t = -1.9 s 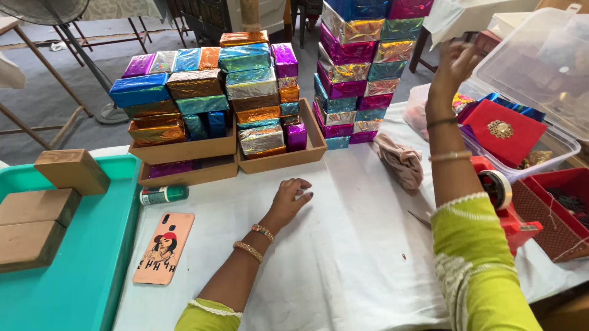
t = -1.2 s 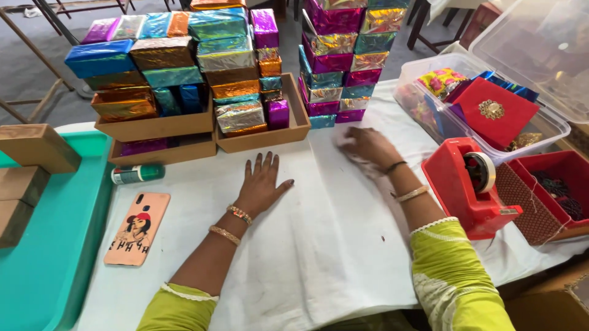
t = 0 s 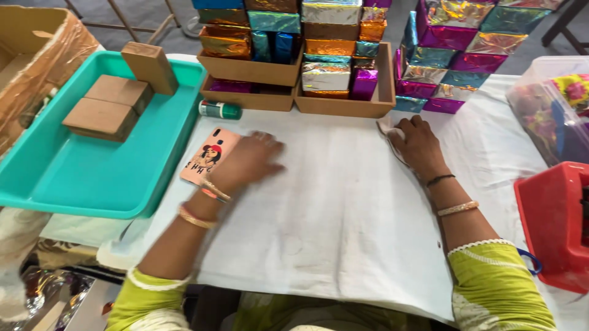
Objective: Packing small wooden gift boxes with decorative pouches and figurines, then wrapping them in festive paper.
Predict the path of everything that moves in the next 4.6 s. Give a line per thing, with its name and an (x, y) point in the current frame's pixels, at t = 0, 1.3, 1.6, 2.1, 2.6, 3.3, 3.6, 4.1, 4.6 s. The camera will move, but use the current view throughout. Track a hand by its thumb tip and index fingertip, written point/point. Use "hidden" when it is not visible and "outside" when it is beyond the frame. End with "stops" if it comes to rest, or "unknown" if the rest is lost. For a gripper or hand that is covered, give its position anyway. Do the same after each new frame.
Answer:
pale pink wiping cloth: (394, 138) (392, 136) (402, 142) (415, 128) (393, 163) (403, 163) (400, 148) (382, 153) (372, 163)
small hinged wooden box: (99, 120) (106, 124) (148, 83) (381, 160) (377, 143) (357, 150) (374, 141) (374, 132) (375, 132)
left hand: (281, 169)/(279, 148) (126, 132)/(80, 113) (163, 105)/(129, 68) (353, 185)/(356, 140) (344, 187)/(346, 124) (349, 183)/(347, 120) (353, 175)/(349, 127) (347, 155)/(354, 134) (349, 146)/(349, 132)
right hand: (391, 135)/(398, 129) (385, 143)/(389, 136) (393, 136)/(398, 132) (406, 115)/(409, 113) (336, 170)/(338, 165) (349, 153)/(353, 145) (402, 119)/(394, 125) (396, 130)/(373, 127) (393, 138)/(374, 132)

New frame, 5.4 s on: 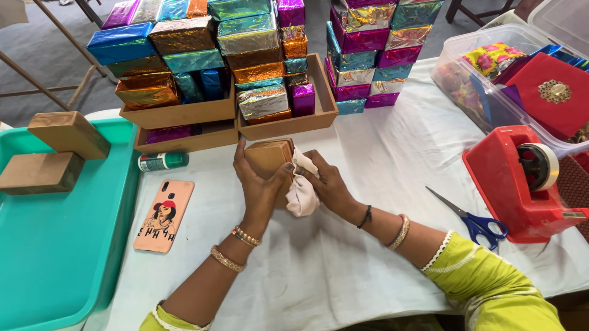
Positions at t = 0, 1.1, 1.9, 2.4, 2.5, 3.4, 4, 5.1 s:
pale pink wiping cloth: (302, 188) (336, 146) (326, 201) (326, 201) (326, 201) (326, 201) (326, 201) (328, 196)
small hinged wooden box: (271, 165) (300, 165) (285, 152) (297, 159) (296, 160) (297, 162) (299, 167) (276, 155)
left hand: (288, 165)/(243, 140) (300, 190)/(276, 139) (280, 171)/(254, 149) (294, 179)/(270, 150) (294, 178)/(270, 149) (293, 177)/(268, 152) (299, 181)/(266, 143) (282, 169)/(242, 134)
right hand: (300, 170)/(298, 161) (326, 135)/(319, 132) (322, 166)/(309, 138) (318, 182)/(308, 126) (317, 183)/(309, 128) (316, 184)/(310, 134) (313, 190)/(300, 140) (330, 167)/(320, 159)

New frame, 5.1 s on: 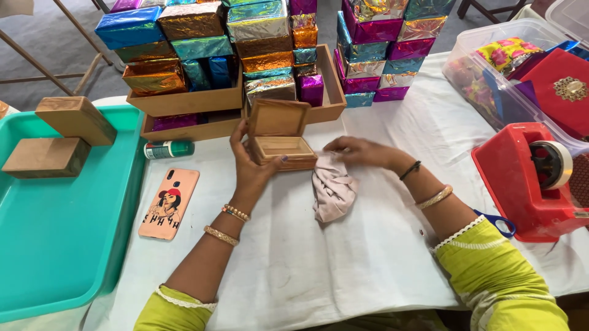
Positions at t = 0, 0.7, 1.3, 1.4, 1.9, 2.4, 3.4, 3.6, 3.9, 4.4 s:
pale pink wiping cloth: (333, 188) (307, 132) (329, 151) (318, 142) (337, 157) (316, 171) (365, 157) (381, 182) (374, 158) (379, 162)
small hinged wooden box: (281, 144) (305, 165) (316, 158) (321, 163) (319, 160) (321, 161) (316, 154) stops
left hand: (287, 159)/(247, 122) (323, 183)/(287, 129) (312, 177)/(294, 133) (318, 182)/(300, 136) (315, 179)/(294, 132) (313, 186)/(300, 135) (316, 186)/(292, 131) (317, 186)/(290, 131) (317, 181)/(286, 129) (313, 179)/(302, 140)
right hand: (335, 159)/(326, 150) (308, 156)/(296, 135) (339, 147)/(330, 137) (327, 151)/(316, 129) (342, 150)/(342, 144) (321, 178)/(313, 171) (362, 137)/(359, 132) (352, 162)/(347, 159) (369, 139)/(363, 130) (370, 157)/(370, 146)

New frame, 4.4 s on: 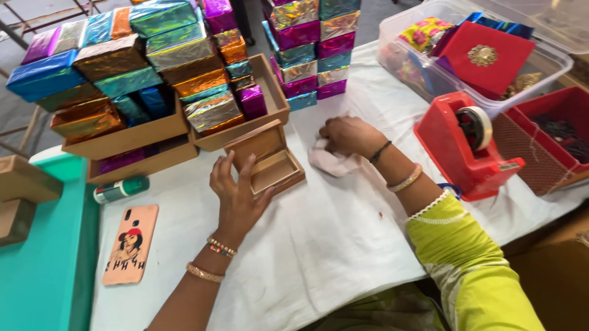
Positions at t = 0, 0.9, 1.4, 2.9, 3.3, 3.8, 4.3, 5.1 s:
pale pink wiping cloth: (333, 159) (334, 145) stops
dark string with long white thread: hidden hidden hidden (534, 144) (534, 145) (557, 116) (548, 90) (549, 151)
left hand: (274, 190)/(251, 156) (280, 204)/(282, 199) stops
right hand: (327, 156)/(324, 145) (532, 128)/(541, 123) (547, 106)/(552, 99) (521, 129)/(516, 112) (527, 133)/(521, 119) (578, 71)/(581, 71) outside (524, 128)/(513, 119)

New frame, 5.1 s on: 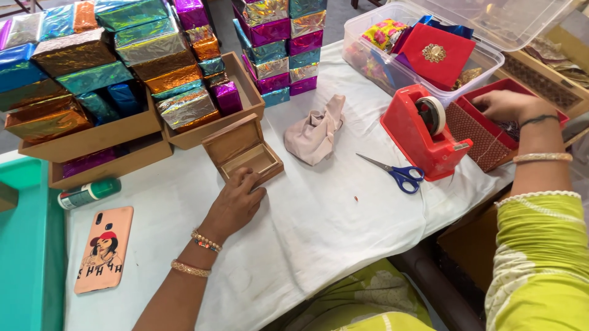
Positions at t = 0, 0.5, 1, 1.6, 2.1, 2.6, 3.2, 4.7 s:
dark bead string with red tassel: hidden (492, 94) (521, 42) (291, 139) (248, 151) (233, 154) (217, 164) (264, 204)
left hand: (258, 198)/(261, 193) (259, 196)/(262, 192) (261, 194)/(264, 191) (273, 188)/(254, 155) (229, 168)/(239, 168) (190, 166)/(200, 170) (210, 168)/(213, 143) (260, 194)/(267, 184)
right hand: (476, 119)/(467, 112) (502, 80)/(504, 75) (560, 11)/(556, 11) (287, 122)/(278, 115) (264, 138)/(258, 124) (253, 140)/(254, 142) (245, 172)/(239, 167) (298, 80)/(291, 71)

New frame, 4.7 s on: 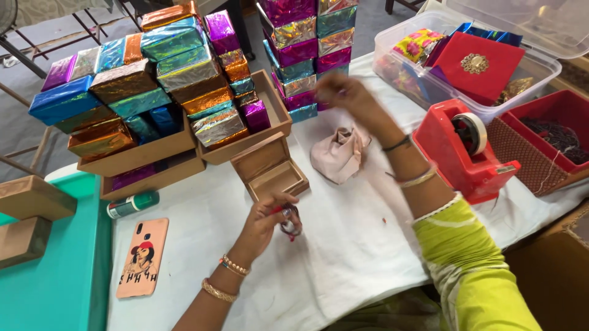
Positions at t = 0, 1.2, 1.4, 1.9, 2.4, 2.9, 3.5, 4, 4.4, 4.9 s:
pale pink wiping cloth: (340, 154) (340, 154) (340, 154) (340, 154) (340, 154) (340, 154) (363, 133) (382, 126) stops
dark bead string with red tassel: (291, 222) (292, 225) (288, 223) (288, 222) (287, 222) hidden hidden hidden (231, 189) (207, 183)
yellow floral drawstring pouch: (418, 44) outside outside (361, 102) (361, 86) (294, 206) (282, 208) (289, 213) (298, 218) (298, 213)
left hand: (287, 212)/(293, 201) (282, 223)/(299, 214) (279, 218)/(295, 208) (280, 216)/(295, 203) (280, 216)/(294, 203) (269, 218)/(269, 178) (265, 197)/(272, 191) (277, 203)/(282, 195) (230, 198)/(236, 178) (213, 184)/(217, 168)
right hand: (327, 98)/(319, 89) outside outside (364, 119)/(365, 87) (380, 78)/(384, 73) (297, 167)/(294, 166) (356, 144)/(356, 132) (291, 177)/(282, 164) (299, 192)/(297, 196) (298, 181)/(298, 180)

